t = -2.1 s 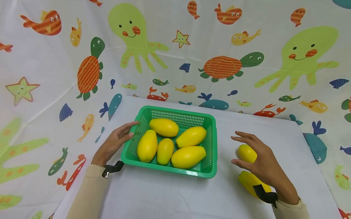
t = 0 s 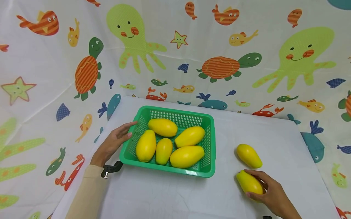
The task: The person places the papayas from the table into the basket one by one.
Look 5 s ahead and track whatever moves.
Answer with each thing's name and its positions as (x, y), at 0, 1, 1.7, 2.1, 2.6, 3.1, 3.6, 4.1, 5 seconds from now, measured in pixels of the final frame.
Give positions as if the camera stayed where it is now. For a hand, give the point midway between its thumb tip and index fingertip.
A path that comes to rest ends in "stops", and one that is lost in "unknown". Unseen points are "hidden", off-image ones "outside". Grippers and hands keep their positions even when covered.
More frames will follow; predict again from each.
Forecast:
yellow papaya: (251, 184) (242, 169) (233, 154) (225, 145) (212, 135) (200, 125) (195, 122) (190, 121) (184, 122)
right hand: (242, 182) (235, 168) (226, 153) (219, 145) (206, 135) (195, 126) (189, 122) (185, 122) (177, 123)

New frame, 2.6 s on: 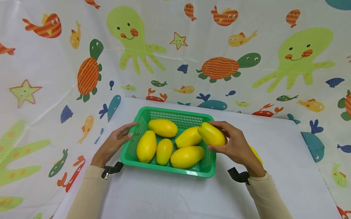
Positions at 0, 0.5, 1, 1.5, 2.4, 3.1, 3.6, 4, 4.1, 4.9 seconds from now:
yellow papaya: (212, 135) (200, 125) (195, 122) (190, 122) (184, 123) (183, 124) (183, 121) stops
right hand: (206, 135) (195, 126) (189, 123) (185, 122) (177, 124) (179, 123) (193, 118) (205, 120) (207, 121) (238, 135)

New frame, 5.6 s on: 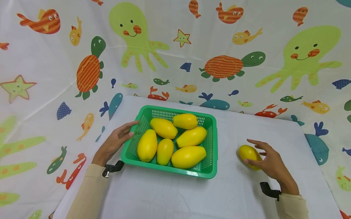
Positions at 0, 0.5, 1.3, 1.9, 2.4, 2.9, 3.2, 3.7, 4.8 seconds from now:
yellow papaya: (250, 157) (246, 159) (236, 146) (217, 134) (195, 129) (184, 132) (181, 134) (179, 137) (178, 139)
right hand: (244, 150) (239, 154) (230, 141) (209, 132) (186, 127) (175, 129) (172, 131) (170, 133) (204, 129)

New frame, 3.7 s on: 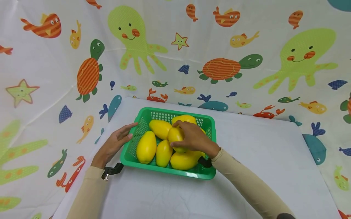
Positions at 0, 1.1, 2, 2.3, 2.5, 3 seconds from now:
green plastic basket: (169, 144) (169, 144) (172, 145) (178, 146) (182, 148) (193, 151)
small yellow papaya: (164, 153) (164, 153) (166, 155) (171, 156) (174, 157) (184, 160)
yellow papaya: (184, 121) (184, 121) (187, 124) (191, 126) (195, 126) (205, 130)
yellow papaya: (177, 140) (177, 142) (180, 143) (185, 144) (188, 146) (199, 149)
left hand: (131, 131) (130, 131) (133, 132) (137, 133) (141, 134) (150, 135)
right hand: (169, 136) (203, 131) (211, 139) (216, 140) (219, 142) (230, 145)

